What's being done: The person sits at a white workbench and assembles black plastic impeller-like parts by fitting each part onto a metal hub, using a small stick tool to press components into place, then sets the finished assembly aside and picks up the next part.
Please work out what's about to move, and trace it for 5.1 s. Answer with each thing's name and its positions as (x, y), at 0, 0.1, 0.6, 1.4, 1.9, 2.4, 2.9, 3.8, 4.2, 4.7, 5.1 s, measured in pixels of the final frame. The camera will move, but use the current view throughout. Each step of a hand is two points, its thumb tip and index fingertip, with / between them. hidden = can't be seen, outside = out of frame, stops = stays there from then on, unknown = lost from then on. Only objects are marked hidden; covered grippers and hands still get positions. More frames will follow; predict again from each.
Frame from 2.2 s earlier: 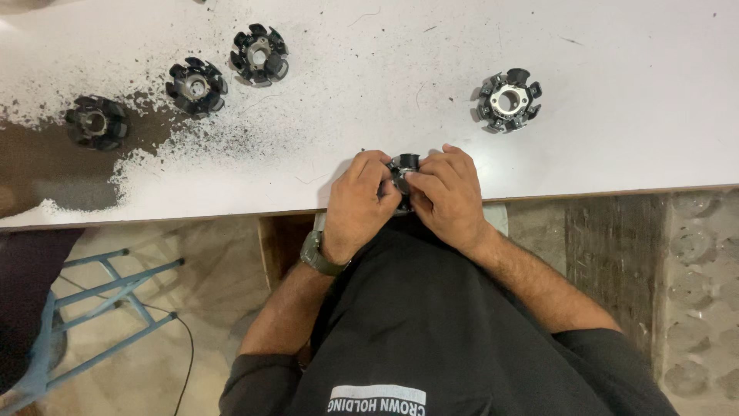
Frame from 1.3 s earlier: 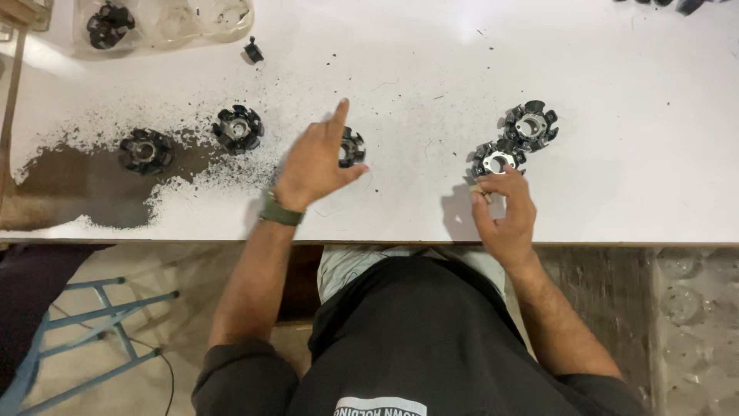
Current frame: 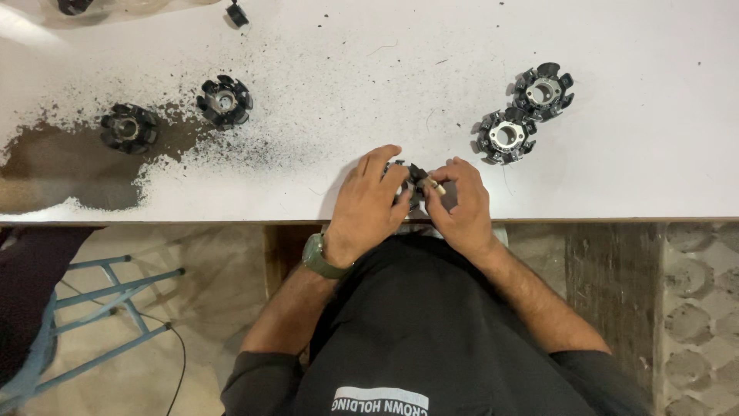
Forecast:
small stick tool with blade: (436, 186) (431, 193) (424, 194) (424, 196) (420, 192) (427, 183) (425, 185) (418, 194) stops
left hand: (409, 193)/(405, 172) (404, 191)/(397, 175) (398, 191)/(397, 183) (401, 190)/(395, 187) (401, 187)/(394, 185) (399, 182)/(391, 170) (389, 180)/(389, 171) (388, 185)/(388, 175) stops
right hand: (429, 188)/(436, 174) (427, 199)/(432, 186) (419, 198)/(421, 185) (418, 198)/(422, 188) (419, 192)/(417, 183) (422, 186)/(424, 177) (421, 186)/(423, 178) (411, 198)/(411, 185) stops

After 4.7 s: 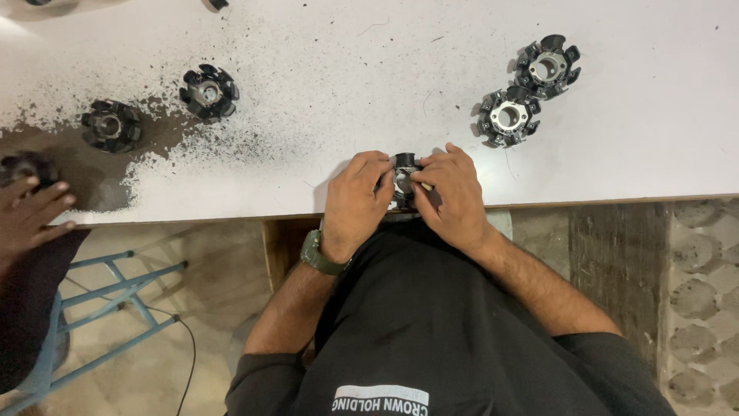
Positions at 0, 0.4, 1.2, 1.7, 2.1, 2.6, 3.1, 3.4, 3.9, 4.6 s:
black lobed part with metal hub: (401, 181) (402, 181) (406, 182) (427, 178) (488, 134) (494, 122) stops
black lobed part with metal hub: (209, 92) (209, 92) (209, 92) (209, 92) (269, 110) (403, 181) (412, 187) (411, 194) (414, 188) (421, 186)
small stick tool with blade: (423, 184) (419, 183) (423, 192) (443, 185) (508, 135) (469, 163) (423, 170) (423, 160) (429, 189) (426, 187)
left hand: (390, 173)/(390, 163) (390, 174)/(390, 165) (389, 180)/(387, 173) (372, 166)/(362, 152) (310, 131)/(240, 68) (415, 208)/(385, 135) (386, 187)/(378, 186) (397, 214)/(392, 185) (401, 185)/(398, 174) (402, 179)/(396, 178)
right hand: (415, 186)/(416, 176) (412, 185)/(412, 173) (412, 185)/(415, 179) (438, 181)/(438, 174) (500, 131)/(506, 125) (467, 168)/(477, 160) (417, 172)/(418, 162) (420, 168)/(422, 158) (424, 191)/(425, 178) (420, 189)/(422, 177)

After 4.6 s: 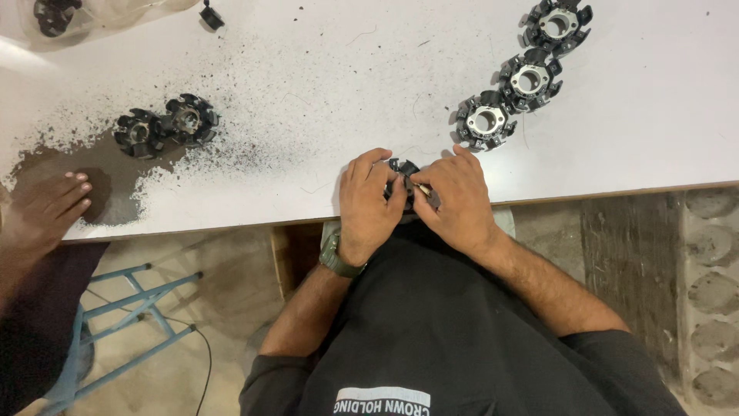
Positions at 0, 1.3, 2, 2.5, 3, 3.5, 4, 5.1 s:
small stick tool with blade: (423, 188) (427, 176) (425, 171) (424, 173) (424, 175) (423, 175) (420, 185) (415, 187)
left hand: (399, 182)/(393, 180) (397, 175)/(388, 165) (386, 171)/(385, 163) (392, 176)/(392, 167) (386, 181)/(384, 171) (393, 186)/(393, 177) (388, 173)/(387, 167) (386, 185)/(384, 177)
right hand: (416, 191)/(417, 179) (421, 178)/(422, 170) (420, 174)/(420, 165) (417, 175)/(417, 164) (418, 180)/(418, 167) (415, 179)/(416, 165) (412, 189)/(412, 178) (413, 190)/(408, 180)

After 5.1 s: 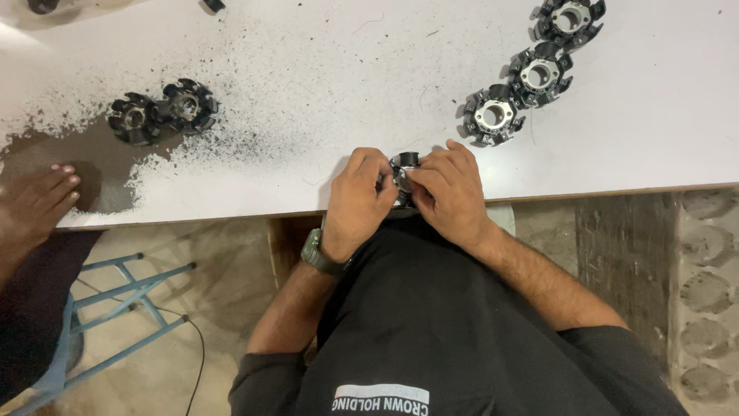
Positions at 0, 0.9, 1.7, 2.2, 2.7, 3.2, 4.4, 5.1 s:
black lobed part with metal hub: (403, 180) (298, 138) (478, 118) stops
black lobed part with metal hub: (188, 106) (188, 106) (384, 168) stops
small stick tool with blade: (418, 181) (498, 112) (415, 168) (409, 174) (411, 171) (413, 173) (417, 162) (416, 160)
left hand: (388, 178)/(386, 170) (332, 159)/(262, 88) (390, 172)/(380, 161) (382, 175)/(380, 167) (390, 168)/(385, 163) (391, 169)/(385, 168) (381, 166)/(378, 151) (375, 166)/(376, 157)
right hand: (416, 184)/(411, 173) (491, 113)/(497, 106) (414, 173)/(417, 160) (405, 177)/(404, 164) (406, 174)/(408, 164) (407, 175)/(408, 164) (412, 164)/(412, 154) (409, 164)/(410, 154)

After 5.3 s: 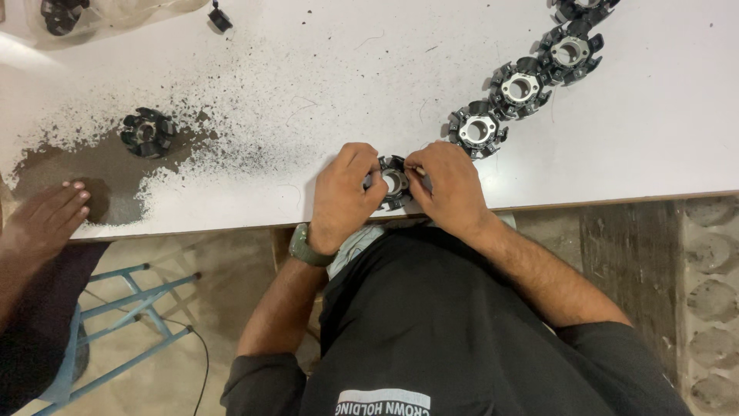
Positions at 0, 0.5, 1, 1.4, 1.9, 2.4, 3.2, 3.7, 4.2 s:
black lobed part with metal hub: (387, 183) (387, 183) (386, 184) (387, 185) (388, 184) (391, 184) (392, 185) (394, 186) (401, 186)
small stick tool with blade: (417, 171) (415, 173) (414, 173) (413, 172) (415, 173) (409, 184) (410, 189) (412, 190) hidden
left hand: (375, 173)/(375, 162) (380, 147)/(377, 146) (375, 184)/(374, 178) (373, 180)/(372, 173) (378, 176)/(378, 168) (376, 176)/(375, 170) (372, 186)/(375, 170) (377, 188)/(379, 170) (388, 189)/(389, 183)
right hand: (411, 174)/(411, 164) (409, 177)/(410, 166) (408, 176)/(408, 166) (407, 175)/(408, 166) (410, 176)/(410, 166) (403, 188)/(402, 176) (405, 192)/(404, 181) (405, 192)/(405, 182) (414, 186)/(411, 179)

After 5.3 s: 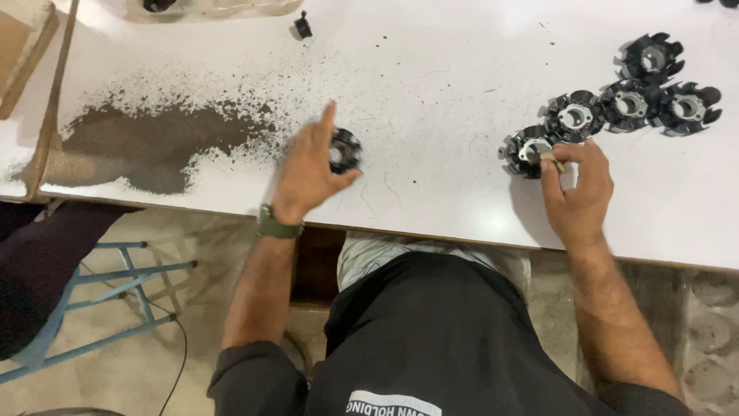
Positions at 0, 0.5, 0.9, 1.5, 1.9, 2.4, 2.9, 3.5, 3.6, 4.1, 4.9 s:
black lobed part with metal hub: (337, 151) (440, 209) (435, 213) (437, 215) (438, 213) (438, 213) (439, 213) (445, 213) stops
small stick tool with blade: (552, 161) (498, 219) (459, 223) (458, 222) (459, 221) (457, 223) (457, 222) (475, 221) (470, 216) (467, 209) (461, 220)
left hand: (361, 181)/(330, 101) (442, 247)/(448, 199) (435, 216)/(432, 204) (438, 222)/(438, 212) (435, 213)/(430, 211) (436, 213)/(430, 211) (435, 210)/(430, 210) (439, 208)/(434, 197) (436, 207)/(431, 197) (426, 212)/(432, 203) (426, 206)/(428, 197)
right hand: (546, 160)/(558, 156) (493, 225)/(504, 215) (452, 225)/(458, 213) (452, 223)/(457, 213) (453, 221)/(458, 213) (451, 221)/(454, 213) (452, 222)/(456, 214) (469, 221)/(475, 215) (464, 217)/(469, 211) (458, 208)/(463, 202) (453, 221)/(459, 213)

